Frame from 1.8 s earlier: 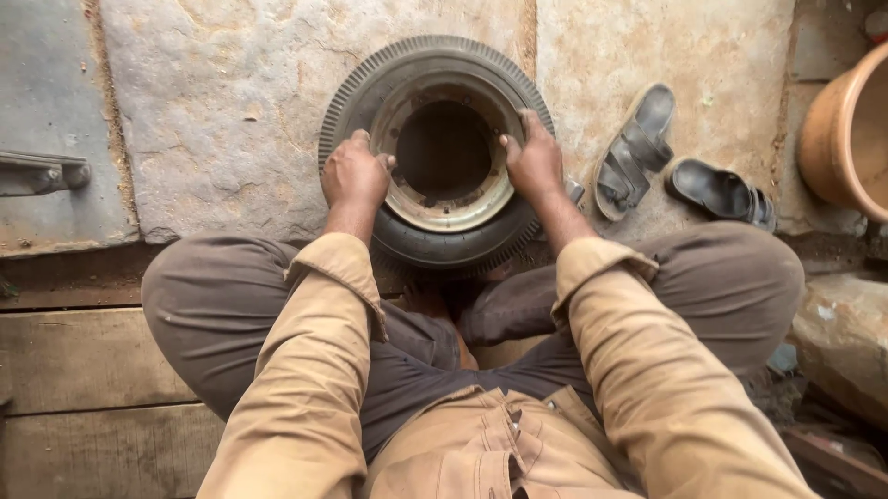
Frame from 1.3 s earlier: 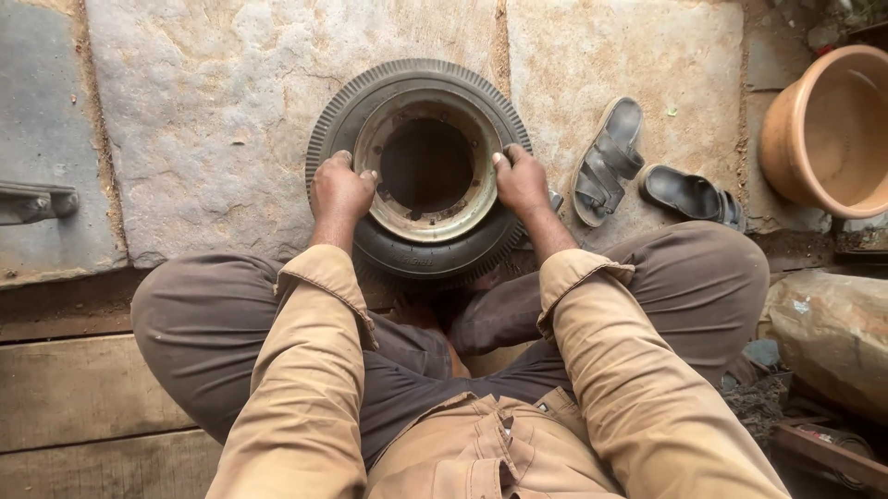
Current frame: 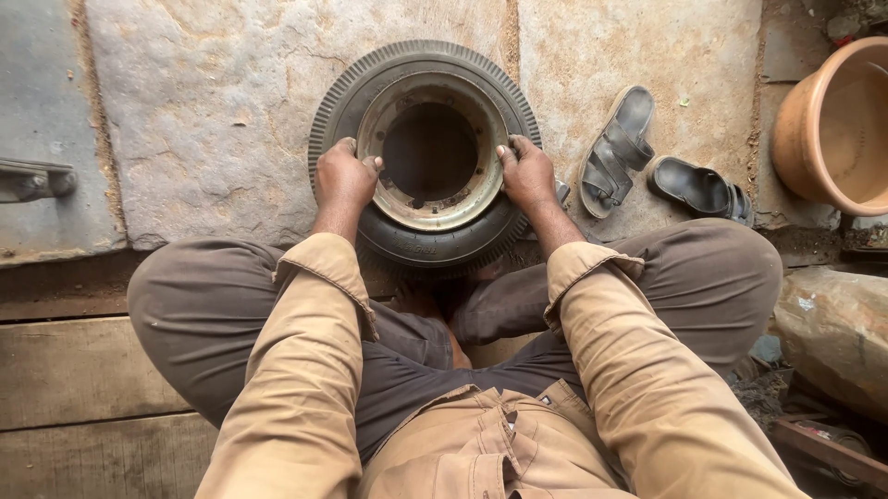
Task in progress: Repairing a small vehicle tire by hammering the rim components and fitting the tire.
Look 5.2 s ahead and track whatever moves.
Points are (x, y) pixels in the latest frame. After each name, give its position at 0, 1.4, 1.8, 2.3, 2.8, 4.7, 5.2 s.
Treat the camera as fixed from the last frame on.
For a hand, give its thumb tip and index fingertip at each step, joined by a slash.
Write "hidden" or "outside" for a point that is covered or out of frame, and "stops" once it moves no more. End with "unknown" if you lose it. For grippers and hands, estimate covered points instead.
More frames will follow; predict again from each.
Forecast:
left hand: (379, 161)/(354, 150) (410, 234)/(413, 200) (414, 232)/(415, 200) (387, 215)/(379, 155) (126, 317)/(113, 274) (301, 130)/(268, 126) (301, 135)/(272, 133)
right hand: (500, 148)/(506, 139) (466, 274)/(448, 202) (467, 275)/(449, 201) (501, 233)/(507, 227) (496, 312)/(524, 298) unknown

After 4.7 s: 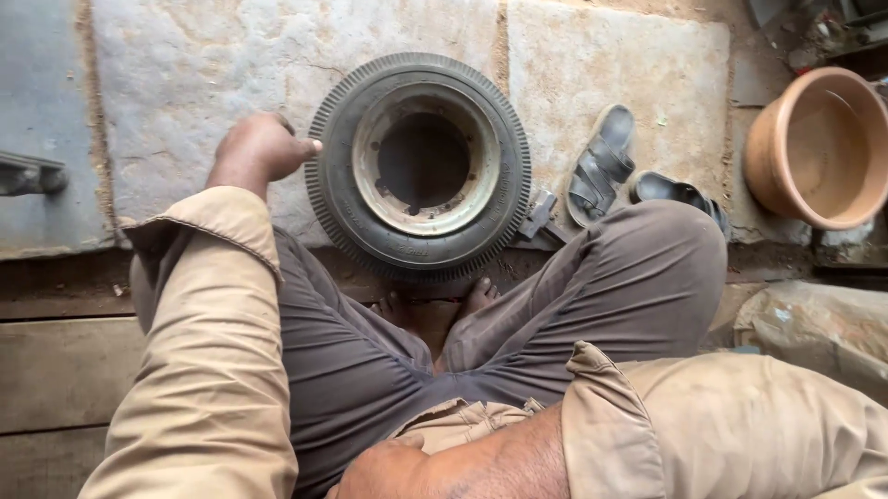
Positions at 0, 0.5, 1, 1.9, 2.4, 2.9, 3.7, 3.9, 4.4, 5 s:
small metal valve tool: hidden hidden hidden hidden (430, 180) (437, 193) (448, 214) (444, 215) stops
left hand: (321, 144)/(287, 139) (321, 149)/(290, 145) (321, 157)/(293, 153) (423, 184)/(418, 170) (435, 184)/(432, 178) (427, 194)/(425, 193) (420, 187)/(412, 172) (422, 189)/(414, 175) (420, 189)/(412, 174) (418, 192)/(407, 177)

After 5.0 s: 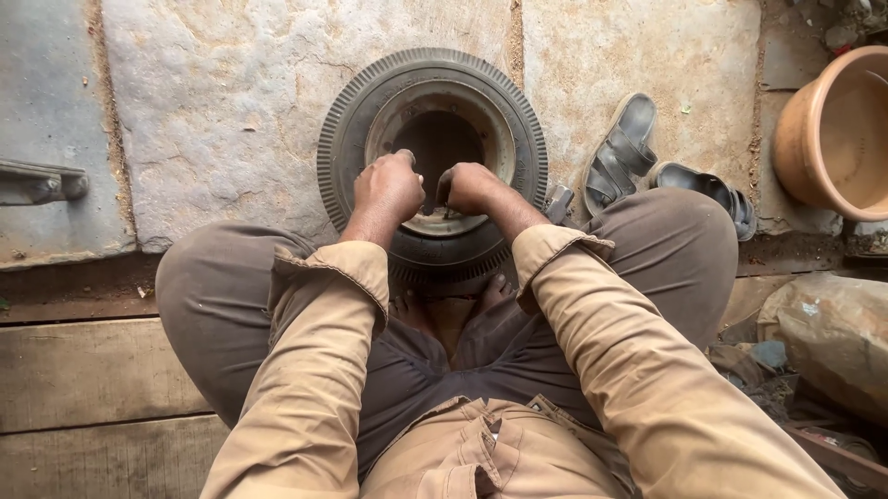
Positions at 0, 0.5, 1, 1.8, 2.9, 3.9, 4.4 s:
small metal valve tool: (447, 208) (447, 208) (448, 207) (450, 207) (448, 204) (443, 186) (436, 179)
left hand: (418, 179)/(407, 164) (417, 177)/(405, 159) (418, 176)/(405, 159) (417, 176)/(404, 161) (415, 178)/(404, 163) (445, 205)/(443, 165) (437, 186)/(430, 145)
right hand: (452, 202)/(441, 196) (453, 198)/(445, 187) (441, 190)/(458, 187) (458, 190)/(459, 185) (451, 183)/(462, 184) (459, 186)/(453, 175) (439, 170)/(442, 166)

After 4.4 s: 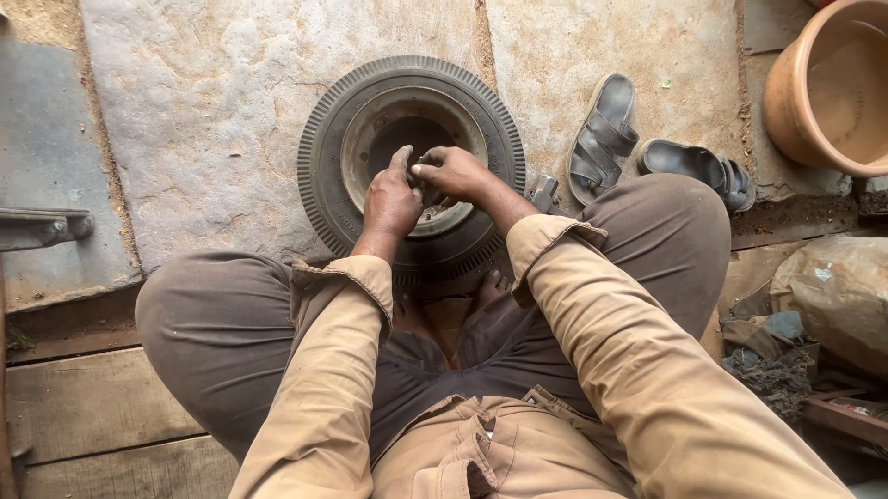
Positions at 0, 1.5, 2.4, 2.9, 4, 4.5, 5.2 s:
small metal valve tool: (415, 179) (316, 148) (425, 190) (429, 194) (439, 205) stops
left hand: (417, 186)/(406, 147) (335, 158)/(315, 141) (427, 204)/(424, 185) (423, 205)/(423, 188) (373, 161)/(350, 140) (374, 161)/(350, 145) (372, 162)/(350, 148)
right hand: (416, 170)/(421, 166) (477, 149)/(482, 134) (444, 156)/(443, 142) (432, 184)/(428, 180) (427, 191)/(438, 184) stops

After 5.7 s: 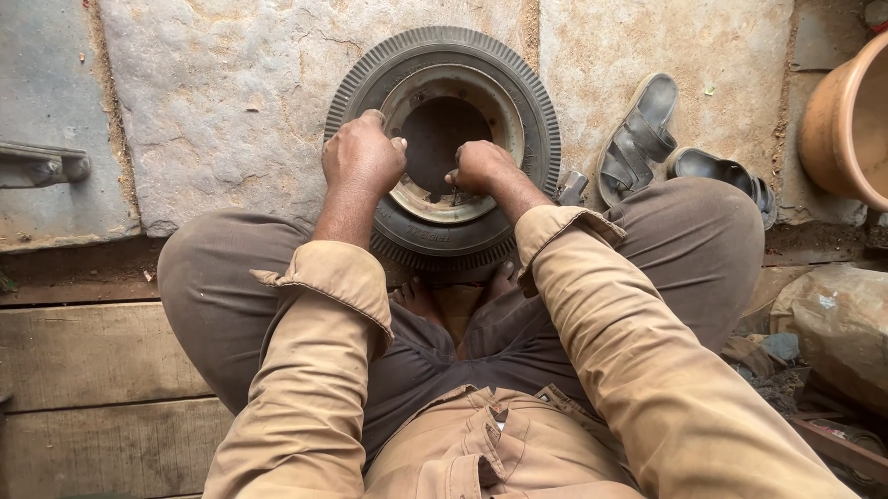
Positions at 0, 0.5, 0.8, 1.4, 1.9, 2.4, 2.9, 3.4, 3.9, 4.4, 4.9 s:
left hand: (401, 143)/(378, 125) (400, 145)/(376, 126) (398, 149)/(377, 132) (396, 168)/(371, 134) (388, 161)/(354, 147) (386, 160)/(358, 148) (384, 163)/(358, 150) (379, 160)/(359, 149) (379, 160)/(361, 149) (386, 168)/(362, 154) (385, 164)/(359, 151)
right hand: (449, 182)/(461, 172) (446, 190)/(457, 185) (446, 163)/(452, 155) outside (515, 110)/(537, 95) (513, 142)/(518, 124) (509, 148)/(516, 129) (513, 148)/(518, 130) (513, 151)/(520, 132) (519, 151)/(521, 134) (518, 155)/(525, 151)

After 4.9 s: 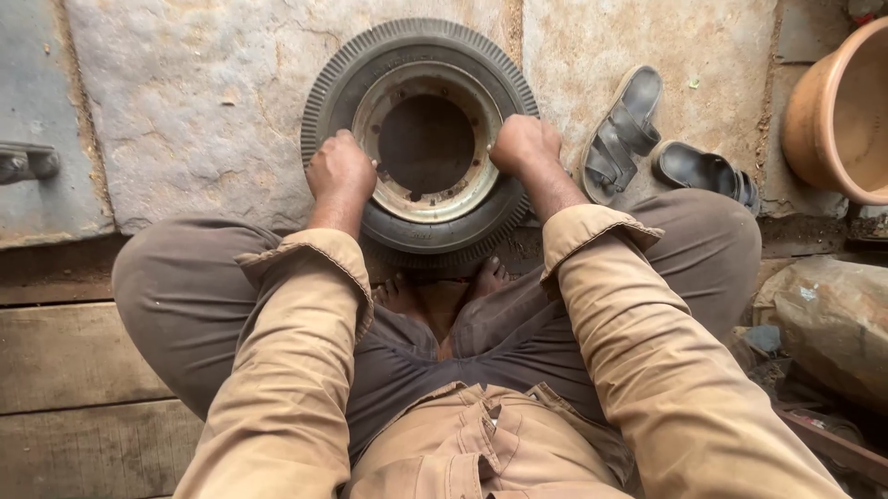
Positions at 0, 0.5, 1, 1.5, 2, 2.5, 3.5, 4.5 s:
left hand: (371, 160)/(345, 147) (370, 163)/(345, 150) (368, 165)/(347, 152) (369, 165)/(346, 151) (370, 165)/(345, 150) (366, 163)/(349, 151) (367, 164)/(346, 149) (352, 162)/(348, 151)
right hand: (503, 149)/(510, 145) (500, 157)/(504, 138) (506, 151)/(505, 136) (499, 154)/(503, 136) (498, 157)/(503, 146) (498, 157)/(502, 153) (432, 204)/(429, 201) (430, 205)/(433, 202)

